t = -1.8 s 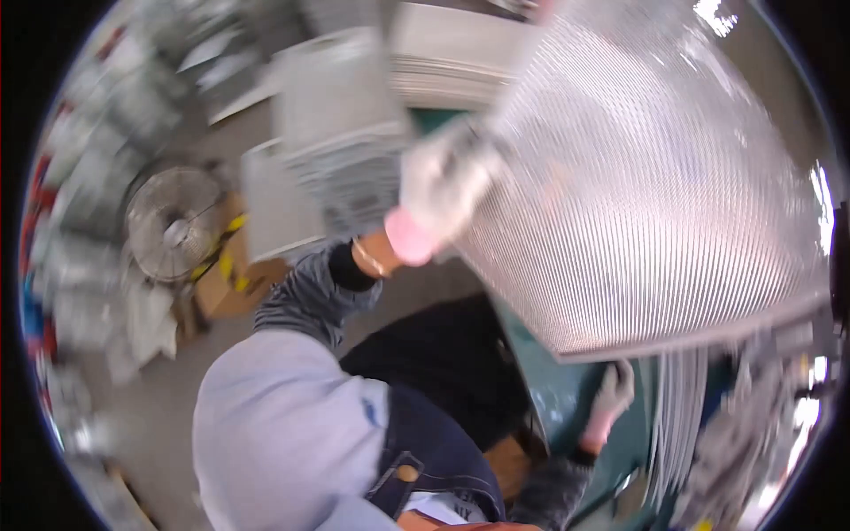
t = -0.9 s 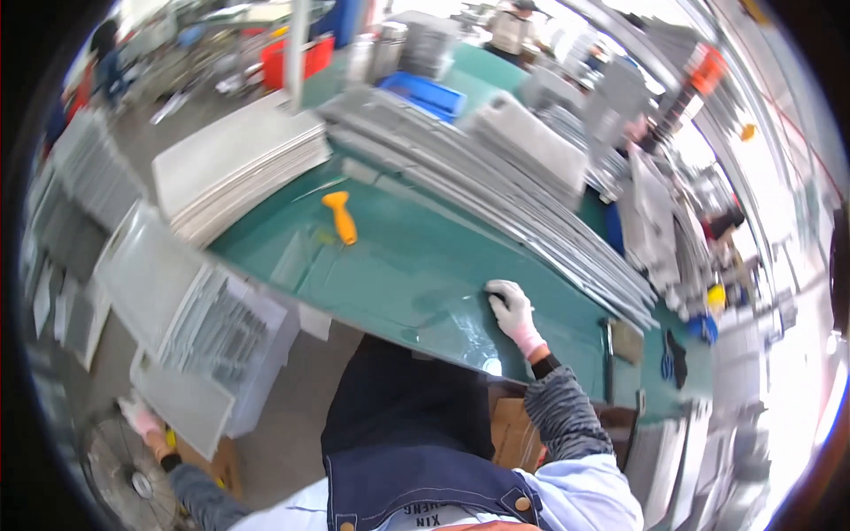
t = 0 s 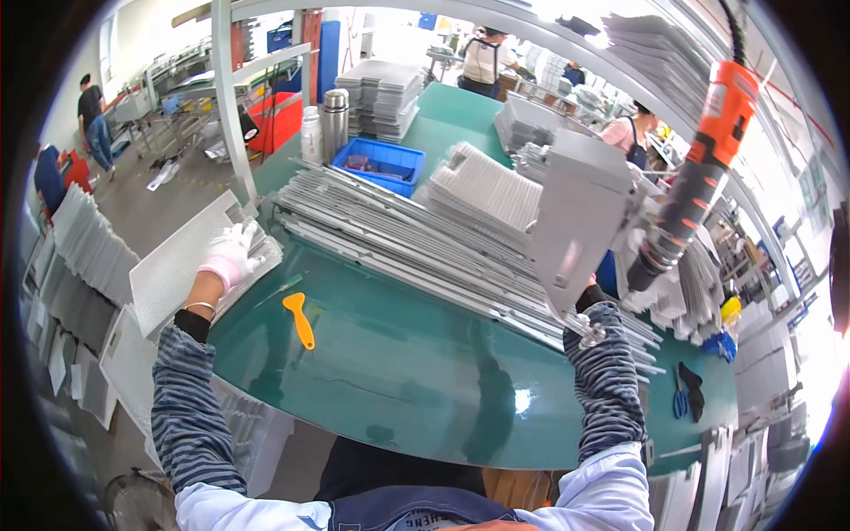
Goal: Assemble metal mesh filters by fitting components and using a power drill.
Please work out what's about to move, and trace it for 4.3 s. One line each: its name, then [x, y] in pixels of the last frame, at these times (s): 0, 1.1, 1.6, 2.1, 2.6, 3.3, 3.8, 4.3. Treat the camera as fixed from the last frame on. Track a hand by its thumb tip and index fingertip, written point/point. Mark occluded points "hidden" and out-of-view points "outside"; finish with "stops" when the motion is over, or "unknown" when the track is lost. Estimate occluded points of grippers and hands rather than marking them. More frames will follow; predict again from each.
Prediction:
notched metal mesh sheet: [183, 259] [188, 254] [183, 257] [56, 225] [424, 416] [438, 416] [418, 410] [407, 403]
notched metal mesh sheet: [489, 186] [536, 208] [536, 144] [686, 274] [549, 429] hidden hidden hidden
left hand: [261, 261]/[251, 227] [242, 241]/[241, 213] [236, 224]/[234, 199] [62, 229]/[53, 174] [390, 301]/[422, 302] [409, 324]/[426, 311] [396, 319]/[411, 308] [387, 315]/[402, 309]
right hand: [537, 253]/[537, 250] [567, 275]/[571, 265] [559, 178]/[560, 167] [681, 296]/[686, 278] [648, 454]/[660, 434] [471, 431]/[471, 407] [660, 490]/[669, 479] [661, 509]/[682, 494]

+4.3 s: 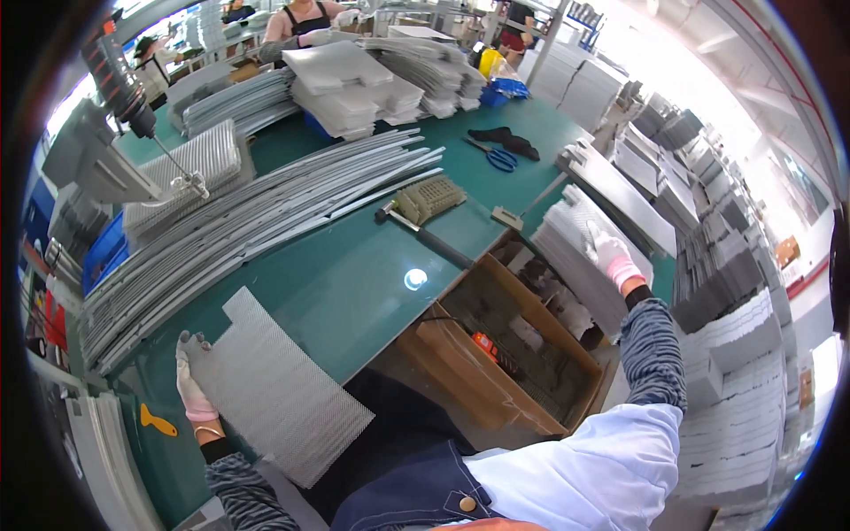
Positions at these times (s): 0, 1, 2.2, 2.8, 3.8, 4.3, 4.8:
notched metal mesh sheet: [276, 389] [270, 380] [296, 443] [313, 440] [311, 437] stops
olive-gray latch plate: hidden hidden hidden hidden [254, 331] [248, 344] [246, 347]
left hand: [181, 350]/[187, 333] [168, 349]/[196, 323] [199, 408]/[209, 382] [271, 401]/[265, 388] [287, 387]/[274, 351] stops
right hand: [586, 248]/[592, 221] [278, 312]/[270, 302] [384, 437]/[371, 426] [300, 356]/[295, 350] [267, 322]/[253, 320] [254, 340]/[247, 332] [251, 344]/[246, 337]

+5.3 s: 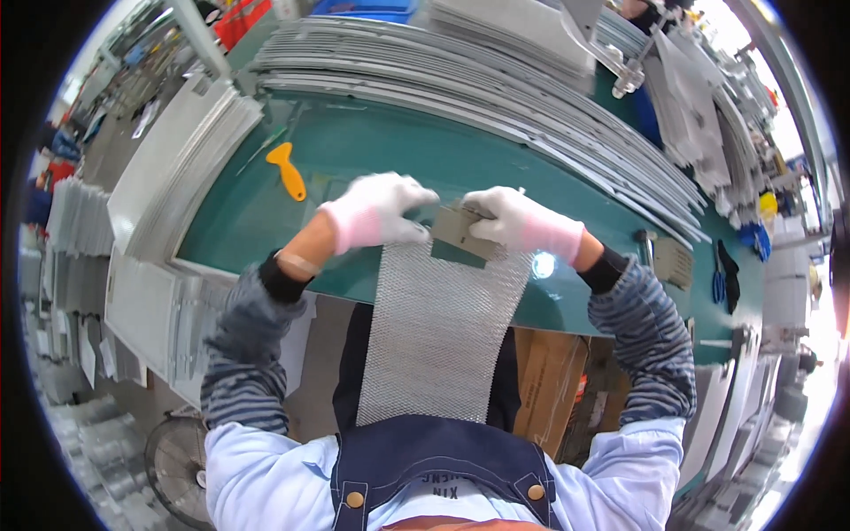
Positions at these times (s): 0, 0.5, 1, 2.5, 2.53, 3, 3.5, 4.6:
notched metal mesh sheet: [436, 332] [436, 332] [435, 329] [437, 334] [441, 337] [454, 341] [438, 342] [441, 358]
olive-gray latch plate: [465, 230] [460, 228] [454, 243] [473, 257] [483, 260] [496, 264] [481, 254] [491, 280]
aluminum frame strip: hidden hidden hidden [485, 119] [492, 116] [609, 145] [526, 109] [374, 245]
left hand: [421, 221]/[424, 213] [420, 235]/[419, 231] [428, 230]/[434, 221] [398, 230]/[408, 216] [404, 226]/[412, 207] [424, 247]/[440, 221] [423, 240]/[436, 216] [407, 272]/[427, 231]
right hand: [473, 229]/[463, 220] [470, 227]/[460, 213] [457, 272]/[462, 236] [597, 176]/[596, 170] [608, 175]/[605, 169] [668, 189]/[666, 181] [629, 162]/[628, 157] [533, 258]/[512, 251]

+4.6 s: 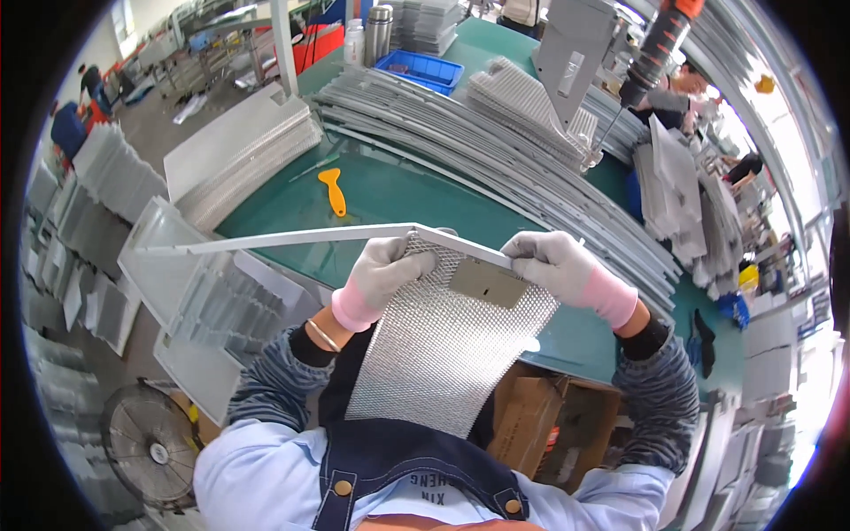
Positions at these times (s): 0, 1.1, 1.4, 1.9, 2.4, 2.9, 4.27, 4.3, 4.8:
notched metal mesh sheet: [441, 339] [432, 352] [439, 347] [445, 355] [465, 339] [449, 347] [426, 199] [428, 199] [453, 269]
olive-gray latch plate: [487, 283] [478, 307] [467, 297] [515, 298] [528, 286] [489, 273] [320, 115] [325, 120] [527, 240]
aluminum frame strip: [418, 231] [411, 256] [428, 253] [458, 248] [472, 225] [428, 223] [282, 178] [284, 182] [490, 119]
left hand: [431, 263]/[448, 241] [411, 268]/[427, 230] [396, 242]/[411, 231] [415, 286]/[416, 243] [408, 358]/[401, 356] [402, 301]/[406, 303] [325, 217]/[346, 200] [329, 221]/[350, 204] [371, 250]/[379, 218]
right hand: [519, 272]/[504, 267] [523, 306]/[512, 292] [547, 328]/[540, 303] [514, 289]/[503, 259] [528, 269]/[521, 245] [517, 280]/[518, 283] [546, 239]/[550, 229] [551, 233]/[555, 223] [421, 398]/[432, 362]

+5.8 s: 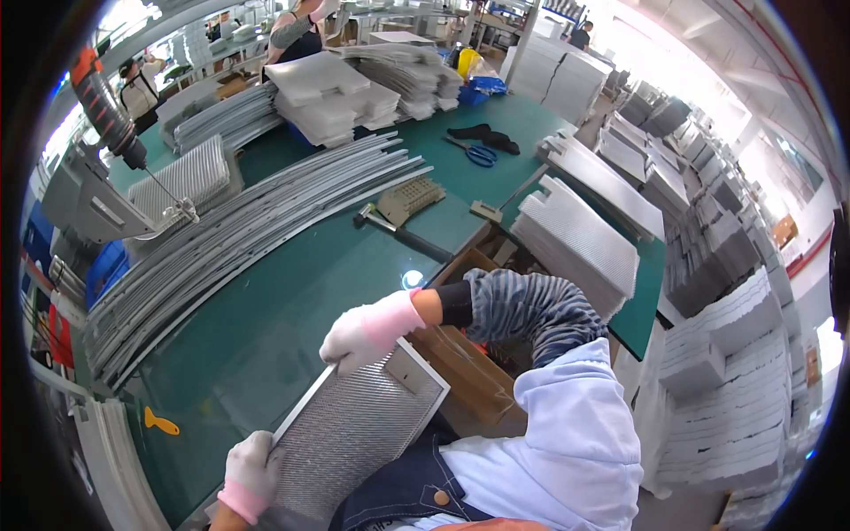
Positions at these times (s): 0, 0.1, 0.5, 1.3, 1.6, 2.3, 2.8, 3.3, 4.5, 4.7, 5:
notched metal mesh sheet: [348, 431] [356, 429] [343, 440] [330, 466] [333, 456] [286, 437] [169, 338] [170, 396] [263, 464] [265, 465] [278, 444]
olive-gray latch plate: [406, 369] [418, 372] [403, 380] [366, 408] [379, 401] [300, 358] [239, 403] [264, 435] hidden hidden hidden
aluminum frame strip: [319, 385] [309, 400] [303, 413] [280, 455] [268, 451] [236, 403] [183, 422] [185, 450] [248, 513] [247, 514] [257, 497]
left hand: [279, 452]/[270, 449] [286, 444]/[277, 440] [273, 472]/[263, 467] [279, 489]/[276, 475] [258, 483]/[235, 460] [213, 485]/[215, 464] [110, 395]/[110, 374] [127, 436]/[122, 413] [224, 411]/[219, 393] [223, 405]/[218, 392] [256, 384]/[256, 378]
right hand: [337, 379]/[337, 370] [330, 393]/[332, 385] [346, 380]/[340, 370] [303, 456]/[295, 436] [305, 447]/[293, 424] [341, 410]/[313, 413] [248, 345]/[243, 335] [245, 406]/[228, 385] [245, 382]/[228, 318] [253, 372]/[231, 321] [289, 341]/[280, 302]

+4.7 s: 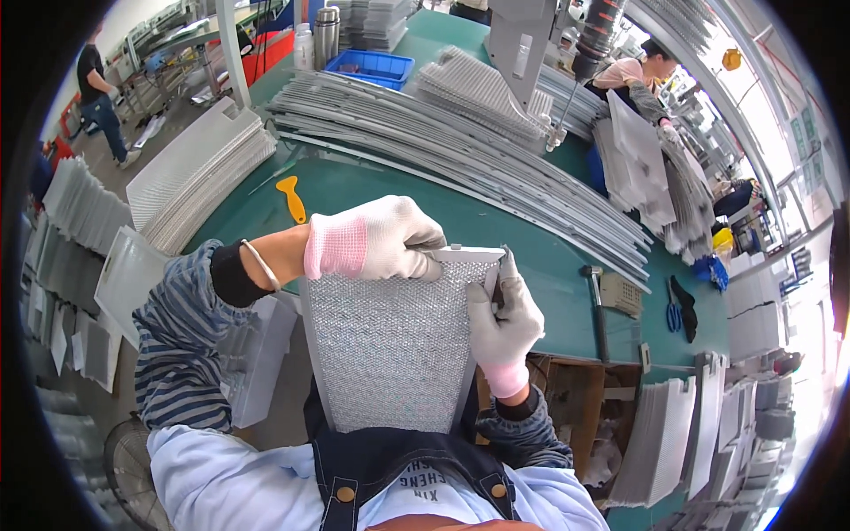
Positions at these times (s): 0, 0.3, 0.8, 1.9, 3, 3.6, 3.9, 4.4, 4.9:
notched metal mesh sheet: [392, 345] [425, 347] [426, 331] [411, 309] [419, 283] [444, 287] [474, 303] [518, 310] [515, 301]
olive-gray latch plate: hidden hidden hidden [318, 276] hidden [375, 237] [410, 251] hidden hidden
aluminum frame strip: [313, 352] [344, 353] [363, 322] [417, 346] [419, 283] [443, 293] [467, 329] [510, 330] [504, 317]
yellow plastic scraper: [292, 199] [292, 199] [292, 199] [292, 199] [292, 199] [295, 184] [458, 239] [489, 267] [550, 241]
left hand: [436, 278]/[434, 262] [490, 303]/[479, 294] [396, 207]/[399, 157] [315, 260]/[347, 264] [332, 268]/[326, 245] [285, 208]/[280, 200] [387, 240]/[405, 230] [418, 279]/[423, 270] [468, 239]/[475, 234]
right hand: [475, 286]/[512, 242] [529, 303]/[560, 279] [546, 279]/[535, 277] [640, 333]/[619, 341] [588, 342]/[577, 342] [588, 356]/[579, 348] [597, 366]/[584, 359] [582, 371]/[579, 366] [555, 363]/[560, 351]

